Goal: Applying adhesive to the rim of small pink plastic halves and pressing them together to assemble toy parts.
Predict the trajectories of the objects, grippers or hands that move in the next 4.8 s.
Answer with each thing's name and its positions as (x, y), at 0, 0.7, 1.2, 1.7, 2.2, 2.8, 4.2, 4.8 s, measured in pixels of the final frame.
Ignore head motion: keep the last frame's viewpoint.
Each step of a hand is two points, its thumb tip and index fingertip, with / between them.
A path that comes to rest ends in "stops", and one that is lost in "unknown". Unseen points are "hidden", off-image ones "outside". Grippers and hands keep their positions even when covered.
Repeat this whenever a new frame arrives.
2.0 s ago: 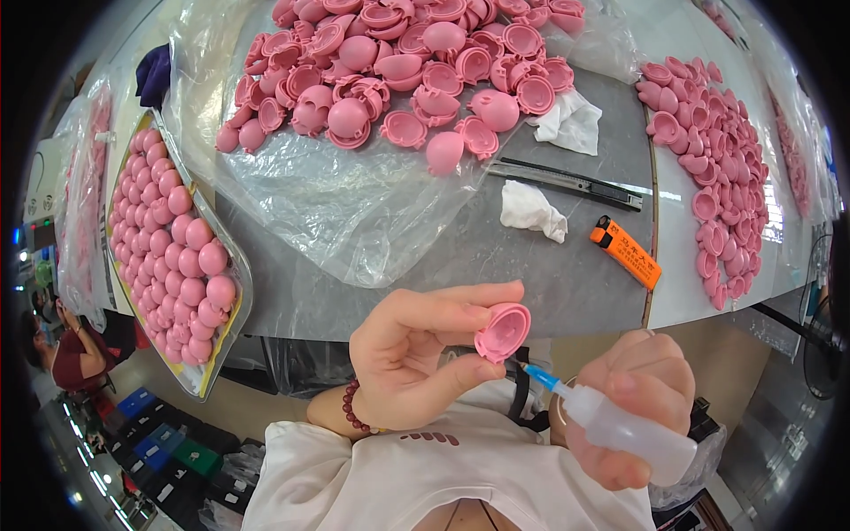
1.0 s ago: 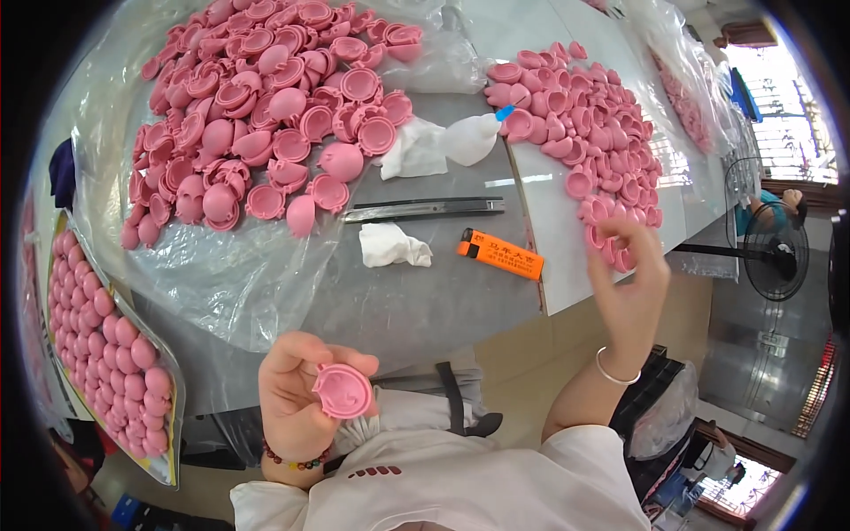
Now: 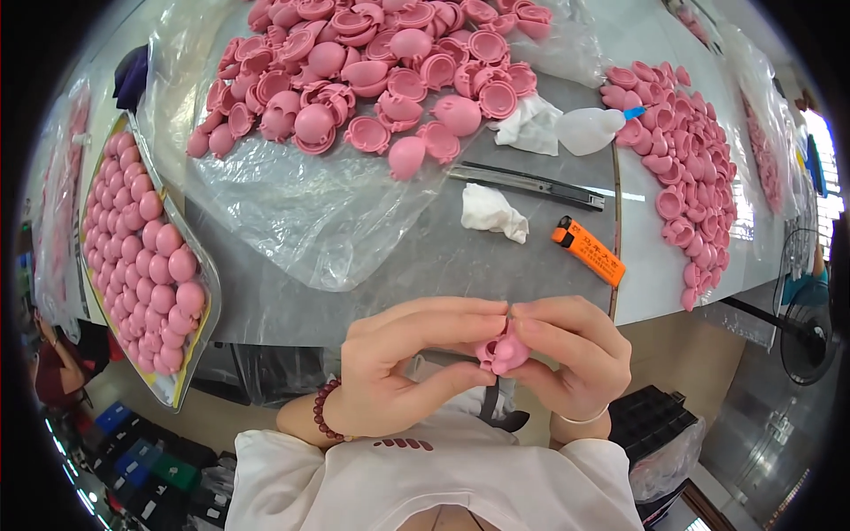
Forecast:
glue bottle with blue nozzle: (592, 129) (592, 129) (589, 115) (647, 288) (614, 313) (622, 301) (610, 307) (604, 312)
pink plastic half shell: (494, 356) (485, 357) (420, 356) (418, 374) (437, 380) (468, 361) (430, 339) (458, 367)
small pink plastic toy half: (510, 348) (459, 352) hidden hidden hidden hidden (426, 332) (446, 370)
left hand: (480, 373)/(490, 321) (483, 403)/(483, 315) (363, 376)/(451, 317) (393, 412)/(448, 341) (414, 427)/(465, 349) (472, 414)/(470, 313) (408, 374)/(437, 286) (468, 417)/(468, 339)
right hand: (501, 362)/(522, 325) (583, 320)/(625, 289) (607, 133)/(608, 101) (692, 299)/(647, 240) (658, 335)/(618, 242) (656, 323)/(626, 240) (643, 324)/(618, 252) (633, 331)/(613, 255)

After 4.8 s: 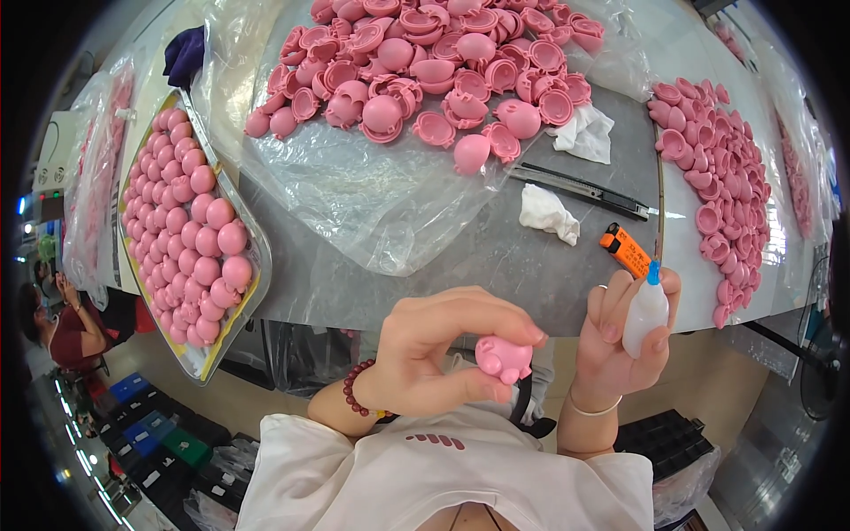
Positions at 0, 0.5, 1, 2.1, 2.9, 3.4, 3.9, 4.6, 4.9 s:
glue bottle with blue nozzle: (645, 313) (640, 326) (648, 322) (674, 316) (661, 348) (649, 354) (653, 349) (660, 348) (655, 344)
pink plastic half shell: (509, 357) (222, 283) hidden hidden hidden hidden hidden hidden hidden
small pink plastic toy half: (497, 360) (215, 293) hidden hidden hidden hidden hidden hidden hidden
pink plastic half shell: hidden hidden hidden (346, 169) (562, 320) (562, 335) (560, 336) stops
left hand: (514, 407)/(520, 332) (240, 281)/(219, 251) (243, 221)/(196, 159) (356, 189)/(350, 153) (534, 356)/(560, 280) (536, 372)/(563, 293) (542, 386)/(554, 298) stops
right hand: (670, 334)/(655, 262) (671, 335)/(658, 263) (670, 338)/(661, 265) (702, 332)/(670, 277) (705, 376)/(666, 311) (694, 391)/(649, 323) (695, 394)/(664, 312) (705, 398)/(679, 314) (698, 393)/(671, 307)

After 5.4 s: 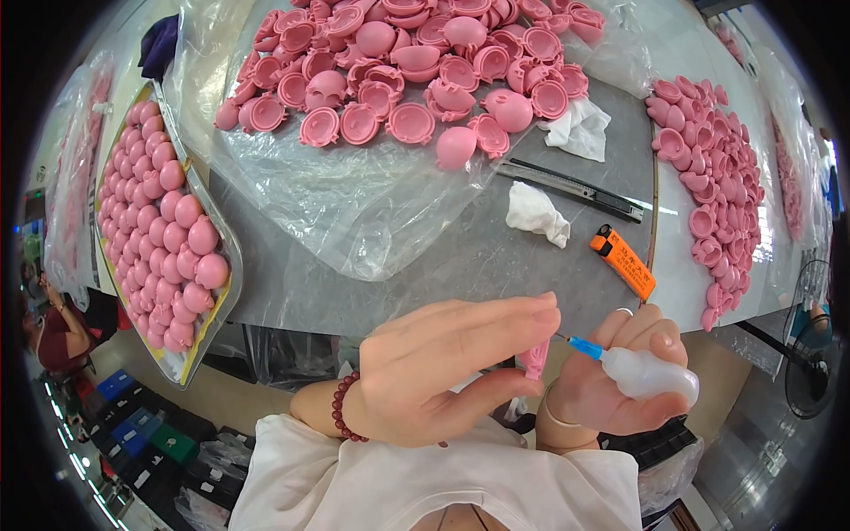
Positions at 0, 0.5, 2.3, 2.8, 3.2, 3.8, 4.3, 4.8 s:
glue bottle with blue nozzle: (645, 374) (642, 372) (661, 172) stops
pink plastic half shell: (535, 358) (531, 363) (493, 391) (531, 376) (552, 373) (543, 360) (542, 352) (533, 352)
small pink plastic toy half: hidden hidden (710, 322) (668, 294) (670, 316) (580, 305) (558, 347) (507, 347)
left hand: (527, 381)/(541, 316) (524, 379)/(537, 322) (459, 381)/(518, 344) (486, 386)/(538, 314) (526, 425)/(550, 335) (523, 400)/(538, 317) (532, 374)/(539, 325) (525, 405)/(534, 318)
right hand: (683, 430)/(658, 337) (681, 433)/(654, 337) (700, 297)/(710, 288) (670, 305)/(678, 288) (658, 319)/(686, 296) (592, 320)/(598, 291) (535, 363)/(572, 317) (567, 351)/(599, 344)

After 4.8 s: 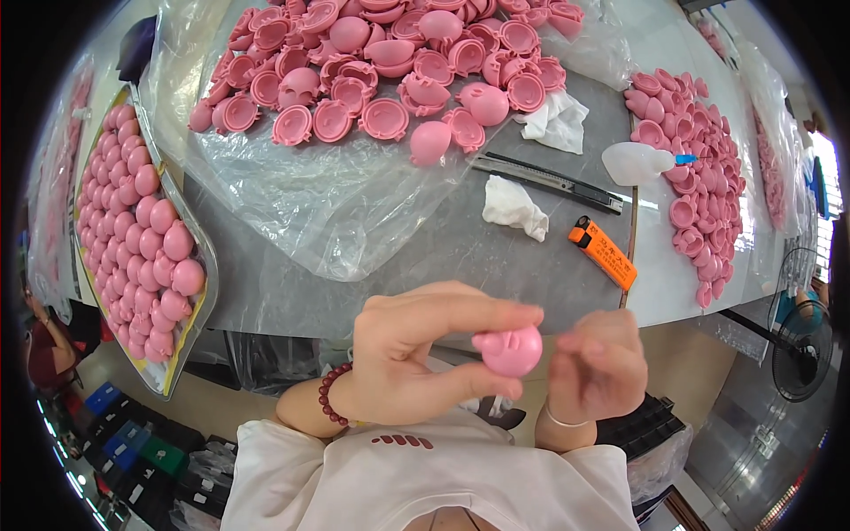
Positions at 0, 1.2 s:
pink plastic half shell: (517, 349) (378, 391)
orange lighter: (603, 254) (690, 203)
left hand: (510, 403)/(515, 314) (355, 418)/(402, 350)
right hand: (551, 346)/(583, 338) (651, 179)/(668, 195)

